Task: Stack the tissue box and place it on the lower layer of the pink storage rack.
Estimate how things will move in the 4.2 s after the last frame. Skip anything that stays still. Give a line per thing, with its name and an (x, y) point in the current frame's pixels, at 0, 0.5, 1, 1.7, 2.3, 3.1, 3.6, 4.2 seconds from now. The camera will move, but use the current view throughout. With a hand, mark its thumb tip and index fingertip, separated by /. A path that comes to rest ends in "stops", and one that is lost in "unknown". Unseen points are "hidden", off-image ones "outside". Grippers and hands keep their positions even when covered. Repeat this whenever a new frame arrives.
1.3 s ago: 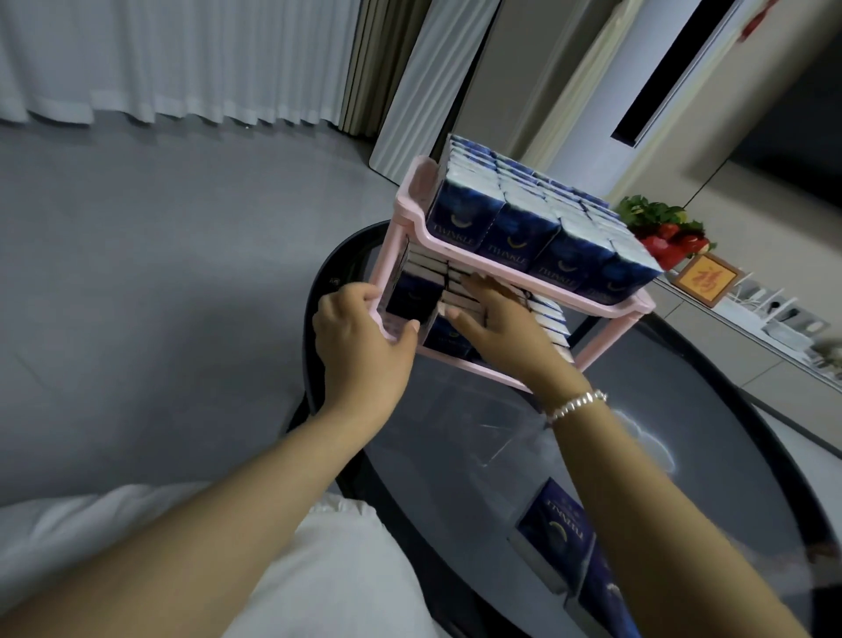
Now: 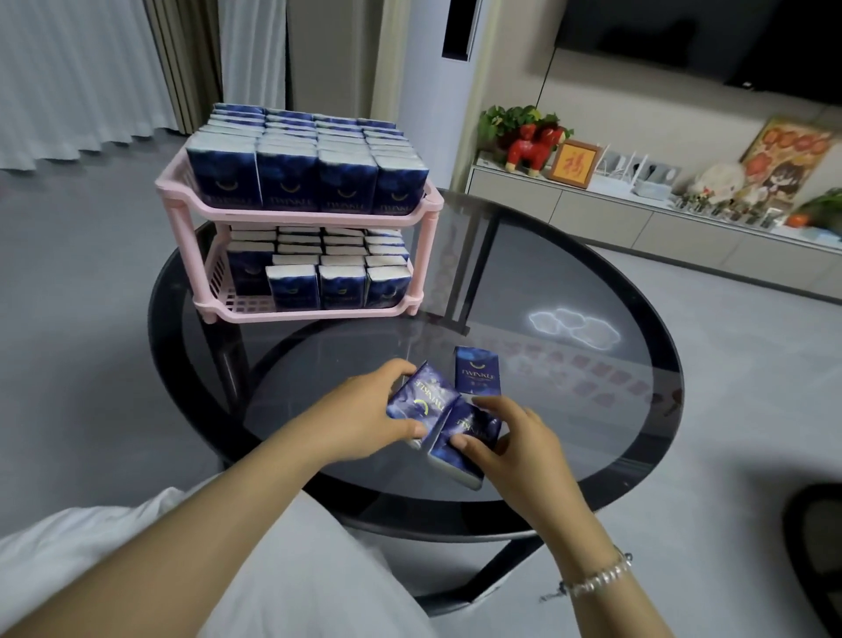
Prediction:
blue tissue pack: (422, 400) (394, 366) (414, 369) (375, 359) (356, 352) (368, 340) (361, 338) (243, 281)
blue tissue pack: (464, 439) (455, 400) (406, 392) (352, 376) (338, 344) (360, 323) (352, 322) (225, 264)
blue tissue pack: (478, 372) (478, 372) (478, 372) (444, 348) (372, 368) (367, 374) (359, 373) (241, 312)
left hand: (426, 429)/(421, 373) (385, 359)/(388, 333) (403, 355)/(388, 317) (366, 326)/(350, 327) (361, 330)/(364, 307) (364, 380)/(339, 300) (358, 371)/(345, 310) (249, 328)/(194, 271)
right hand: (450, 434)/(468, 391) (472, 397)/(467, 413) (446, 369)/(446, 377) (438, 341)/(451, 321) (373, 364)/(380, 301) (377, 376)/(370, 300) (369, 372)/(357, 314) (252, 317)/(241, 251)

